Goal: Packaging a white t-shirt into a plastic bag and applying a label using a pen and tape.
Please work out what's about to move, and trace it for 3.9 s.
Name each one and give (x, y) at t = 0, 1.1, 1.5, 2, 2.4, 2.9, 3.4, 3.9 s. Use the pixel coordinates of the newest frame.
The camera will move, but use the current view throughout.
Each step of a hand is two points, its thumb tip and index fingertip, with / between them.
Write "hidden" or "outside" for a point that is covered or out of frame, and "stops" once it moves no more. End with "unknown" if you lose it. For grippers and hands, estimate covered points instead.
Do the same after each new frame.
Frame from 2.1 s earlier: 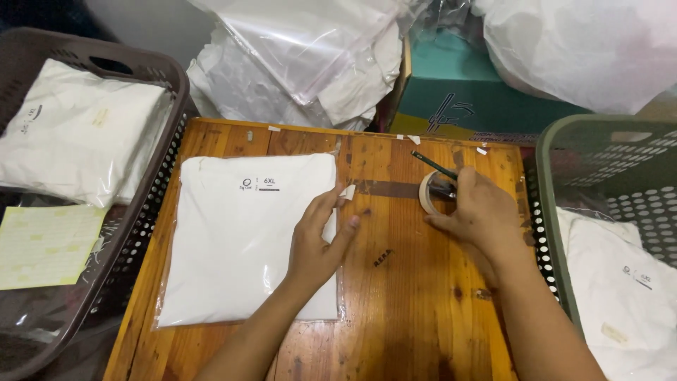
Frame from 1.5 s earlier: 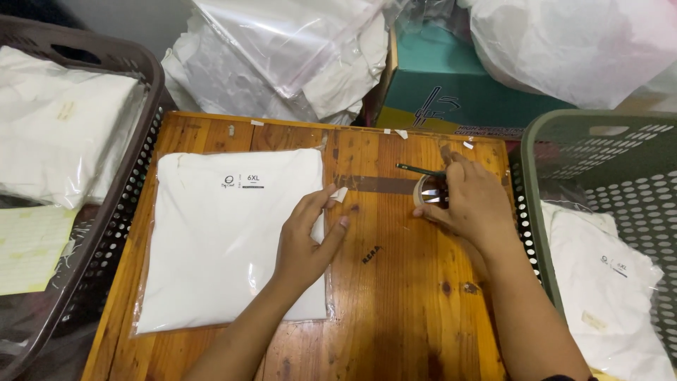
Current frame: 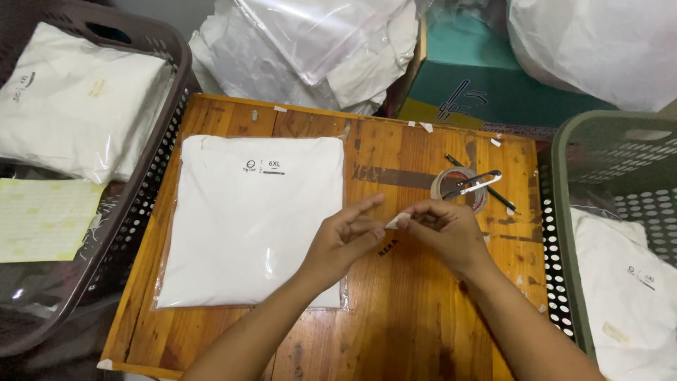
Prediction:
dark green pencil: (481, 184) (481, 184) (481, 184) (484, 187) (578, 160) (449, 227) (438, 227) (441, 229)
small masking tape label: (398, 221) (378, 232) stops
left hand: (381, 235)/(382, 193) (357, 226)/(362, 209) (357, 248)/(367, 248) (362, 232)/(361, 245) (366, 238)/(376, 233) (358, 236)/(364, 234) (364, 227)/(368, 230) (370, 232)/(370, 236)
right hand: (399, 220)/(401, 211) (381, 224)/(398, 202) (473, 166)/(469, 163) (493, 216)/(498, 201) (544, 171)/(561, 169) (395, 226)/(395, 230) (379, 226)/(382, 231) (377, 226)/(382, 234)

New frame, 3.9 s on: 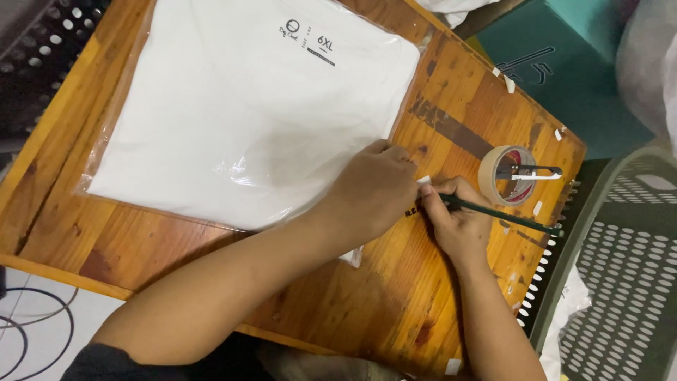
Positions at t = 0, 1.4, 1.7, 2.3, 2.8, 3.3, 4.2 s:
left hand: (411, 187)/(403, 190) (395, 189)/(398, 187) (398, 187)/(402, 184) (397, 186)/(407, 176) (398, 185)/(412, 173) (398, 186)/(415, 170) (388, 189)/(411, 173)
right hand: (422, 184)/(425, 194) (434, 181)/(433, 192) (430, 183)/(432, 193) (435, 179)/(433, 191) (433, 179)/(432, 191) (447, 180)/(443, 195) (440, 179)/(440, 191)

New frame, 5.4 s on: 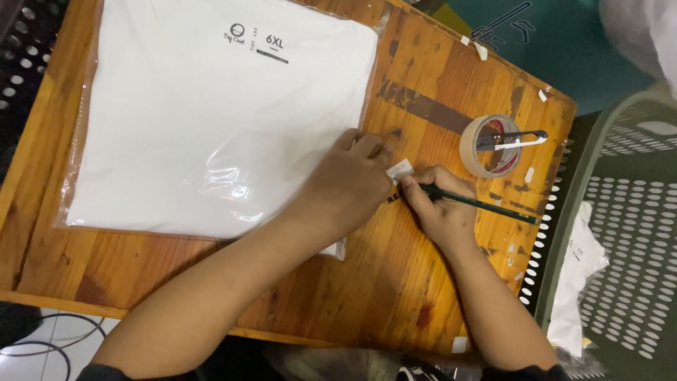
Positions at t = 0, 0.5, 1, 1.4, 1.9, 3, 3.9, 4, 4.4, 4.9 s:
dark green pencil: (476, 203) (478, 200) (479, 200) (481, 199) stops
left hand: (376, 184)/(379, 180) (367, 187)/(376, 179) (362, 190)/(376, 179) (360, 189)/(376, 178) (362, 190)/(378, 180) (365, 185)/(379, 178) (366, 182)/(381, 175) (365, 183)/(380, 176) stops
right hand: (405, 175)/(411, 186) (408, 173)/(412, 185) (410, 174)/(416, 186) (411, 172)/(416, 186) (412, 172)/(417, 187) (421, 167)/(421, 181) stops

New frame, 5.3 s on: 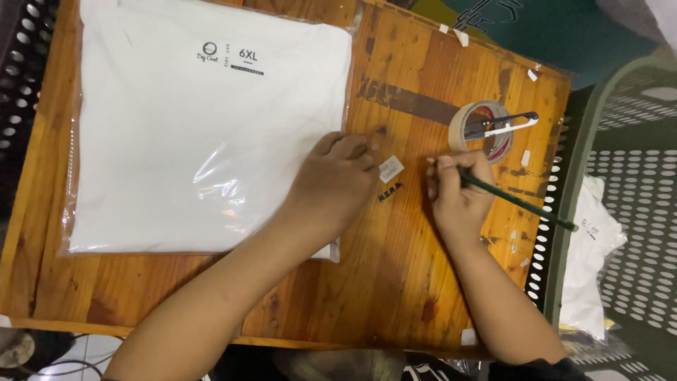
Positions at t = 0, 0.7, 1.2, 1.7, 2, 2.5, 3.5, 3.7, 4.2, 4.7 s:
dark green pencil: (508, 198) (427, 219) (467, 242) (460, 275) (381, 273) (336, 284) (331, 282) (332, 274) (298, 251) (284, 238)
small masking tape label: (390, 168) (392, 171) (419, 185) (410, 210) (323, 236) (215, 238) (223, 231) (220, 220) (231, 206) (227, 209)
left hand: (350, 185)/(371, 170) (356, 182)/(370, 169) (388, 222)/(388, 173) (408, 215)/(407, 211) (317, 247)/(323, 231) (209, 256)/(219, 230) (221, 235)/(234, 215) (212, 223)/(217, 202) (225, 193)/(211, 200) (221, 188)/(210, 183)
right hand: (449, 154)/(442, 159) (407, 172)/(415, 160) (429, 175)/(442, 182) (414, 207)/(437, 211) (311, 230)/(358, 207) (230, 232)/(261, 228) (234, 217)/(275, 222) (236, 205)/(277, 210) (237, 203)/(260, 197) (250, 203)/(269, 184)

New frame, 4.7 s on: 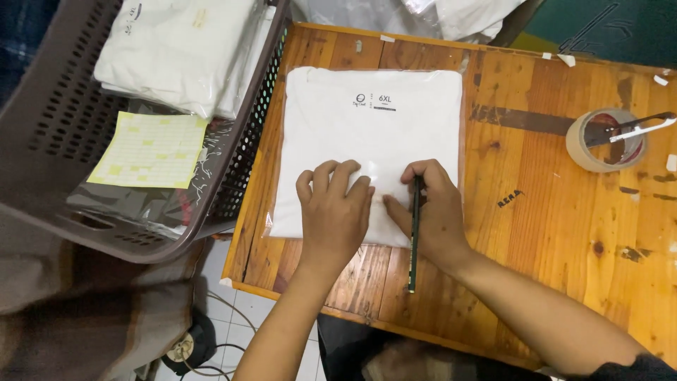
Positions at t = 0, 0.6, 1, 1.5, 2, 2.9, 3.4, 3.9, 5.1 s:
white t-shirt in plastic bag: (368, 157) (368, 157) (368, 157) (368, 157) (373, 168) (365, 220) (321, 168) (254, 102) (169, 30)
dark green pencil: (415, 231) (460, 225) (483, 218) (561, 175) (549, 184) (530, 199) stops
small masking tape label: (379, 199) (390, 205) (390, 205) (390, 205) (390, 205) (389, 198) (388, 195) (308, 109) (173, 5)
left hand: (373, 186)/(366, 182) (412, 233)/(377, 182) (406, 239)/(381, 194) (380, 247)/(337, 202) (285, 211)/(271, 197) (255, 199)/(313, 164) (170, 188)/(216, 146) (45, 157)/(87, 109) (208, 119)/(195, 83)
right hand: (391, 199)/(406, 183) (421, 180)/(427, 175) (447, 161)/(430, 170) (568, 149)/(543, 120) (470, 216)/(464, 169) (406, 318)/(381, 302) (395, 233)/(399, 183) (296, 129)/(312, 85) (456, 294)/(457, 246)

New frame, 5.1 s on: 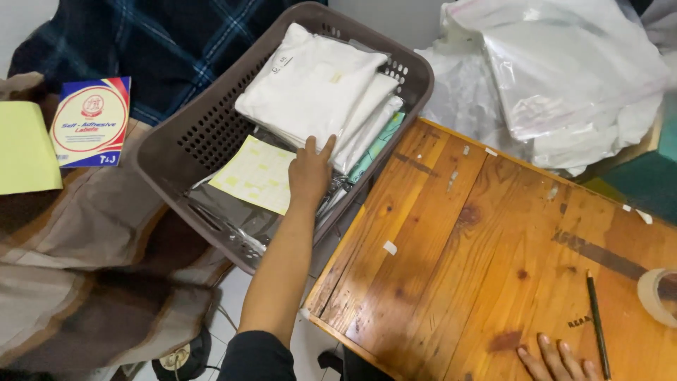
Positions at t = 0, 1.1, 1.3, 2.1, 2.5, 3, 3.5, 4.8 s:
white t-shirt in plastic bag: hidden outside outside outside outside outside hidden (534, 367)
left hand: (328, 165)/(331, 137) (374, 166)/(367, 148) (457, 246)/(447, 214) (461, 273)/(455, 232) (493, 305)/(539, 295) (508, 310)/(535, 292) (551, 320)/(590, 331) (401, 290)/(417, 255)
right hand: outside/(521, 344) outside/(534, 351) outside/(549, 364) outside outside outside outside outside/(550, 363)

